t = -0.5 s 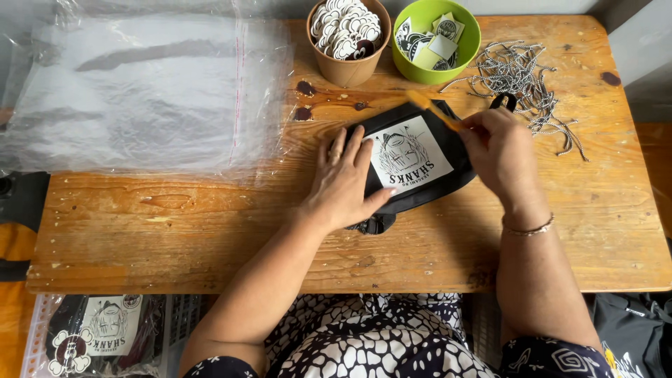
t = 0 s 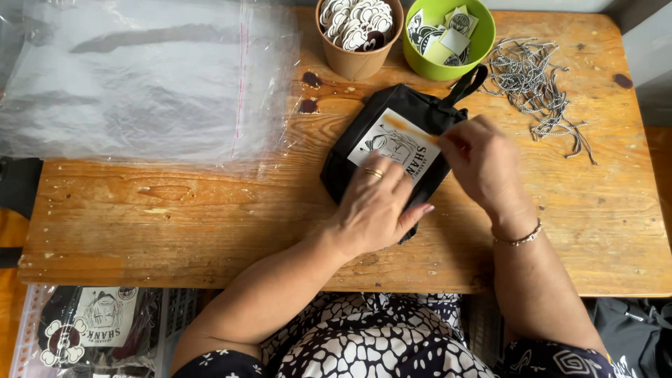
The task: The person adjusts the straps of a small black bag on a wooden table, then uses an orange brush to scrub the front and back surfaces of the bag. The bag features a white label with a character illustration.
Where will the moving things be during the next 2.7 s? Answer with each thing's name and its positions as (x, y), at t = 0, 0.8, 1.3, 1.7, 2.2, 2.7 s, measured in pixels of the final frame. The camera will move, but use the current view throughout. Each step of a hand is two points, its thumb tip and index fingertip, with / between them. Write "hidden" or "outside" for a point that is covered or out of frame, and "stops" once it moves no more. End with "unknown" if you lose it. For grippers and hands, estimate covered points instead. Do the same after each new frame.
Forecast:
small black bag with white label: (394, 158) (396, 170) (396, 172) (393, 177) (399, 181) (403, 182)
orange brush: (418, 131) (431, 108) (401, 132) (426, 114) (409, 160) (406, 192)
left hand: (429, 207)/(408, 184) (430, 220)/(422, 185) (419, 208)/(420, 173) (422, 212)/(397, 164) (379, 145)/(379, 112) (398, 162)/(378, 114)
right hand: (443, 144)/(445, 139) (451, 116)/(457, 114) (427, 134)/(425, 126) (452, 122)/(457, 118) (423, 162)/(422, 157) (427, 187)/(421, 179)

